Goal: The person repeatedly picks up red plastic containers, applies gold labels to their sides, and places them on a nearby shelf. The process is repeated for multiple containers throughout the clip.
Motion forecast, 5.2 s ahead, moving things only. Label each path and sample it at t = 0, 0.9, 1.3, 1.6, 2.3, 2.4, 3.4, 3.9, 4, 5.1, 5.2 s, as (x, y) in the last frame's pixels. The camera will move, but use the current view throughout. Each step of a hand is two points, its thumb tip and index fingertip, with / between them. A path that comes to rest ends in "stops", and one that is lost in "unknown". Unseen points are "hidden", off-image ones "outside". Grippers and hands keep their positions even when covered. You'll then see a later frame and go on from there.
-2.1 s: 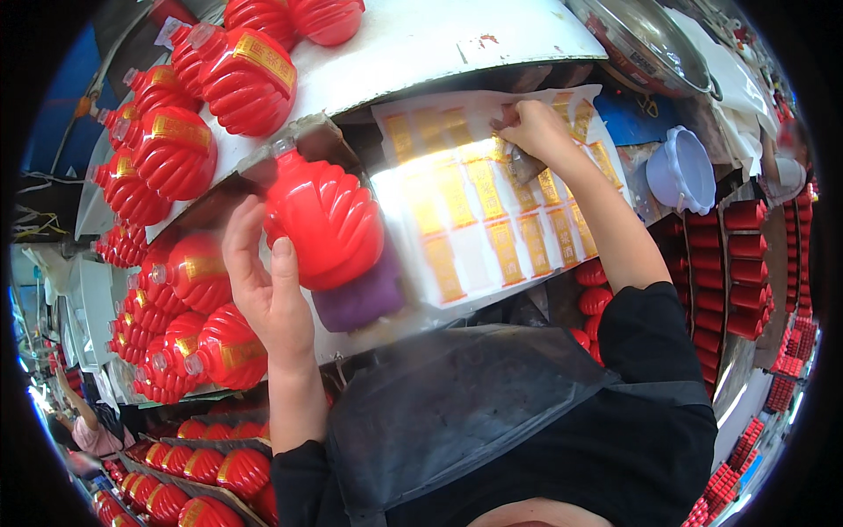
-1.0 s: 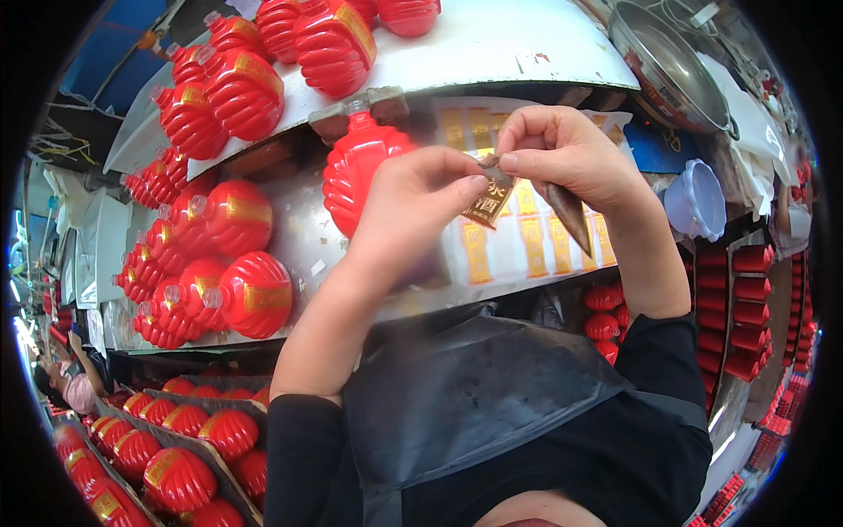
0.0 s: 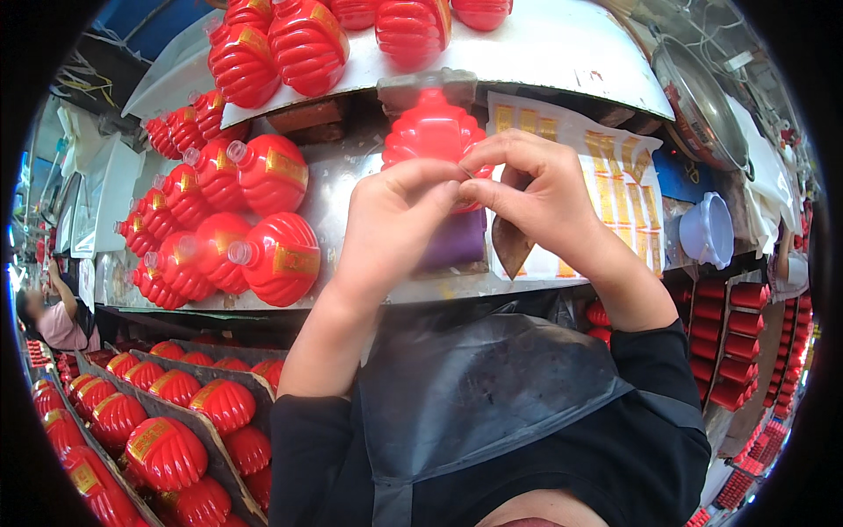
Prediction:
red ribbed bottle: (433, 145) (441, 161) stops
gold label: (465, 178) (447, 153) (442, 151) stops
brown scraper: (512, 235) (499, 145) (496, 143) (493, 199) (504, 227) (506, 228) (506, 222) (515, 225) (515, 225) (505, 234) (505, 234)
left hand: (458, 185)/(464, 174) (447, 188)/(395, 135) (448, 186)/(398, 123) (448, 176)/(430, 113) (431, 163)/(403, 112) (440, 170)/(410, 113) (440, 162)/(436, 113) (409, 167)/(390, 124) (415, 170)/(389, 123) (441, 183)/(402, 127) (441, 184)/(402, 127)
right hand: (471, 187)/(470, 167) (438, 114)/(444, 106) (459, 85)/(464, 89) (462, 157)/(452, 116) (456, 175)/(466, 107) (456, 176)/(466, 106) (453, 167)/(461, 108) (476, 163)/(474, 110) (475, 164)/(473, 110) (461, 185)/(475, 120) (460, 186)/(475, 116)

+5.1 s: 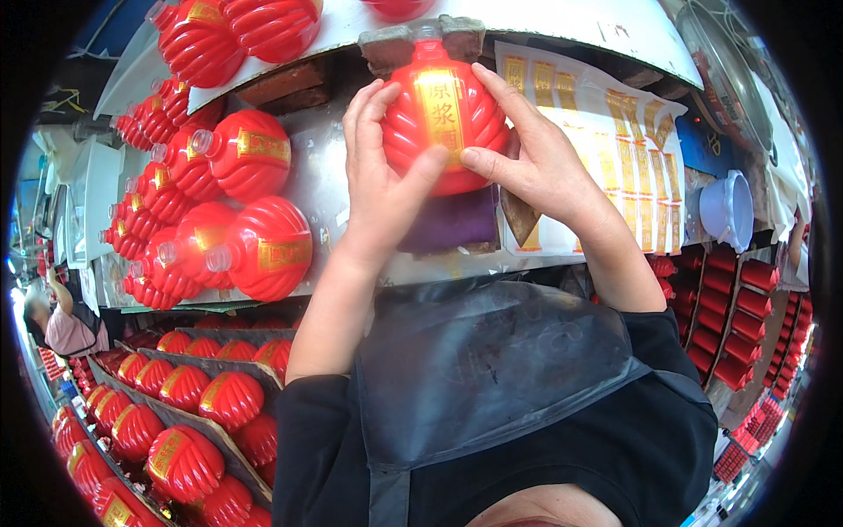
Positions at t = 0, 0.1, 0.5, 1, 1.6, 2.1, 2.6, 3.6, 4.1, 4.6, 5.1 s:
gold label: (440, 116) (440, 115) (443, 119) (446, 120) (446, 121) (444, 135) (442, 112) (448, 126) (442, 120) (439, 114) (445, 124)
brown scraper: (519, 212) (519, 212) (526, 196) (519, 191) (523, 190) (442, 91) (464, 157) (433, 48) (477, 133) (499, 156) (483, 39)
left hand: (444, 153)/(393, 88) (443, 153)/(392, 88) (433, 140)/(403, 67) (448, 139)/(430, 70) (449, 143)/(429, 71) (444, 138)/(412, 60) (430, 139)/(390, 85) (440, 158)/(382, 88) (409, 135)/(386, 88) (426, 152)/(374, 94) (436, 160)/(371, 91)
right hand: (467, 156)/(481, 75) (466, 156)/(482, 71) (479, 127)/(471, 57) (475, 126)/(459, 67) (470, 136)/(457, 66) (463, 90)/(442, 62) (498, 177)/(490, 169) (435, 43)/(428, 26) (493, 154)/(493, 130) (495, 164)/(491, 135) (474, 38)/(462, 12)

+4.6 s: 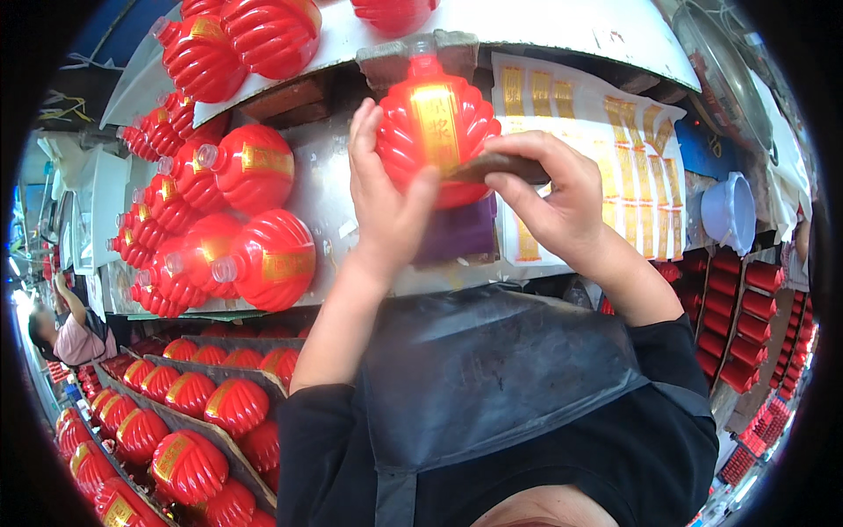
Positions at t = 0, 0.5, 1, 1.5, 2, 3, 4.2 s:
red ribbed bottle: (436, 134) (441, 141) (445, 147) (443, 137) (439, 142) (431, 151) outside
gold label: (436, 128) (445, 141) (446, 146) (443, 126) (441, 141) (431, 146) outside
brown scraper: (494, 169) (477, 52) (437, 60) (429, 175) (465, 184) (442, 180) (686, 303)
left hand: (424, 165)/(373, 109) (434, 173)/(370, 106) (445, 136)/(385, 85) (402, 72)/(407, 77) (384, 89)/(399, 81) (412, 76)/(411, 57) outside
right hand: (491, 176)/(486, 148) (468, 51)/(456, 26) (430, 56)/(418, 39) (449, 209)/(433, 199) (472, 196)/(462, 180) (472, 200)/(462, 193) (706, 284)/(694, 280)

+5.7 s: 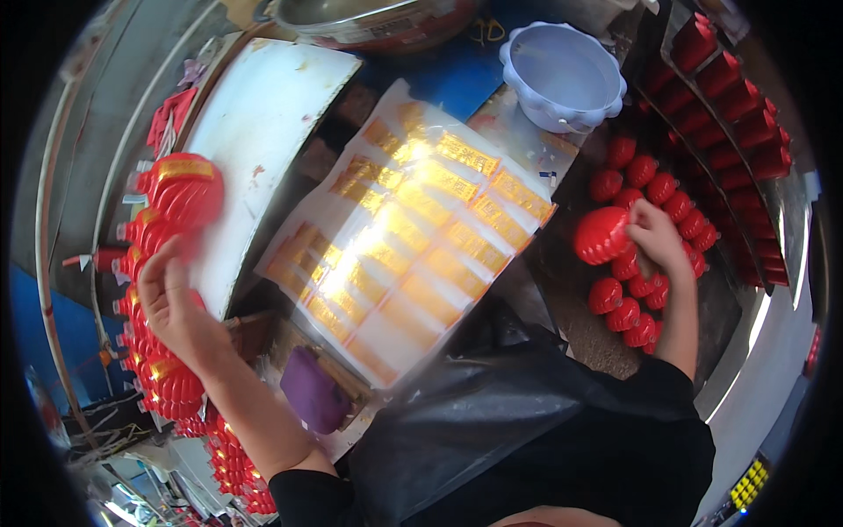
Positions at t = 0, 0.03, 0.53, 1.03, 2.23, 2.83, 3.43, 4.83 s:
red ribbed bottle: (603, 235) (611, 233) outside outside (278, 385) (278, 373) (276, 373) (272, 382)
gold label: (432, 300) (432, 300) (432, 300) (432, 300) (432, 300) (432, 300) (335, 328) (280, 366)
brown scraper: hidden hidden outside outside (314, 357) (347, 360) (376, 361) (307, 387)
left hand: (164, 260)/(162, 248) (178, 263)/(175, 251) (302, 359)/(302, 349) (288, 394)/(288, 386) (326, 408)/(276, 404) (269, 383)/(239, 364) (270, 385)/(243, 363) (270, 386)/(235, 362)
right hand: (627, 227)/(631, 224) (644, 228)/(648, 223) outside outside (233, 351)/(241, 327) (461, 334)/(439, 321) (314, 341)/(331, 339) (264, 374)/(240, 344)

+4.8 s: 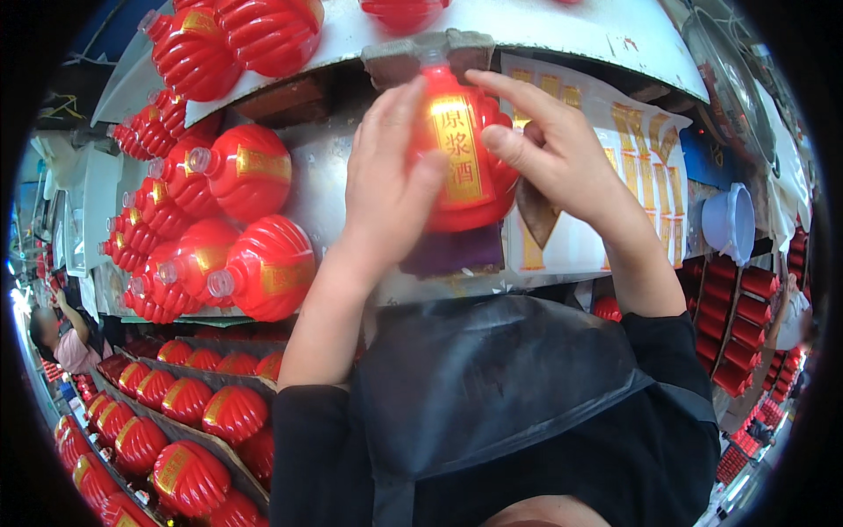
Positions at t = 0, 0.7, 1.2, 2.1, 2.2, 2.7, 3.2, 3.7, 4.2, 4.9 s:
brown scraper: (536, 208) (536, 235) (535, 231) (533, 235) (532, 236) (531, 236) (489, 133) (467, 240) (518, 161) (527, 201)
left hand: (449, 157)/(418, 85) (449, 174)/(409, 98) (444, 171)/(410, 95) (450, 179)/(407, 96) (452, 181)/(408, 97) (453, 182)/(408, 97) (455, 188)/(411, 99) (425, 165)/(405, 102) (425, 129)/(413, 84) (443, 143)/(434, 89)
right hand: (486, 139)/(474, 82) (486, 173)/(486, 87) (480, 176)/(482, 89) (480, 180)/(486, 90) (479, 181)/(486, 90) (478, 186)/(488, 93) (493, 133)/(474, 94) (497, 234)/(489, 242) (514, 151)/(493, 129) (476, 150)/(466, 100)

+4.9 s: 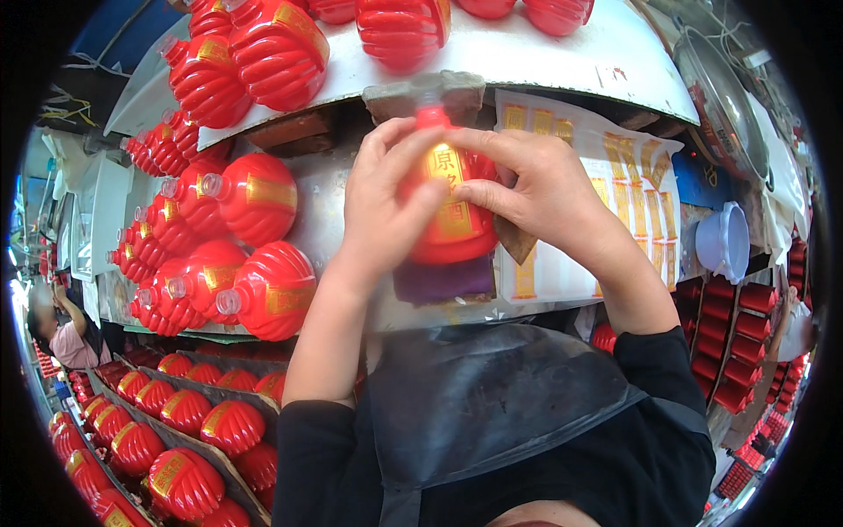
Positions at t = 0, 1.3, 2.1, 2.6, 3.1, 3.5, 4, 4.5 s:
red ribbed bottle: (445, 191) (445, 183) (455, 210) (451, 202) (455, 206) (456, 211) (443, 191) (443, 189)
gold label: (449, 191) (446, 175) (462, 212) (452, 208) (456, 219) (461, 219) (446, 186) (448, 185)
brown scraper: (515, 233) (453, 231) (453, 121) (503, 117) (505, 117) (474, 120) (469, 183) (503, 188)
left hand: (438, 180)/(430, 128) (401, 153)/(415, 125) (460, 193)/(420, 101) (436, 141)/(428, 104) (428, 135)/(433, 107) (447, 144)/(432, 105) (399, 121)/(413, 111) (422, 202)/(391, 157)
right hand: (467, 186)/(459, 139) (479, 253)/(474, 252) (459, 120)/(438, 84) (502, 140)/(498, 119) (500, 133)/(497, 98) (480, 125)/(465, 93) (477, 194)/(462, 183) (498, 224)/(493, 216)

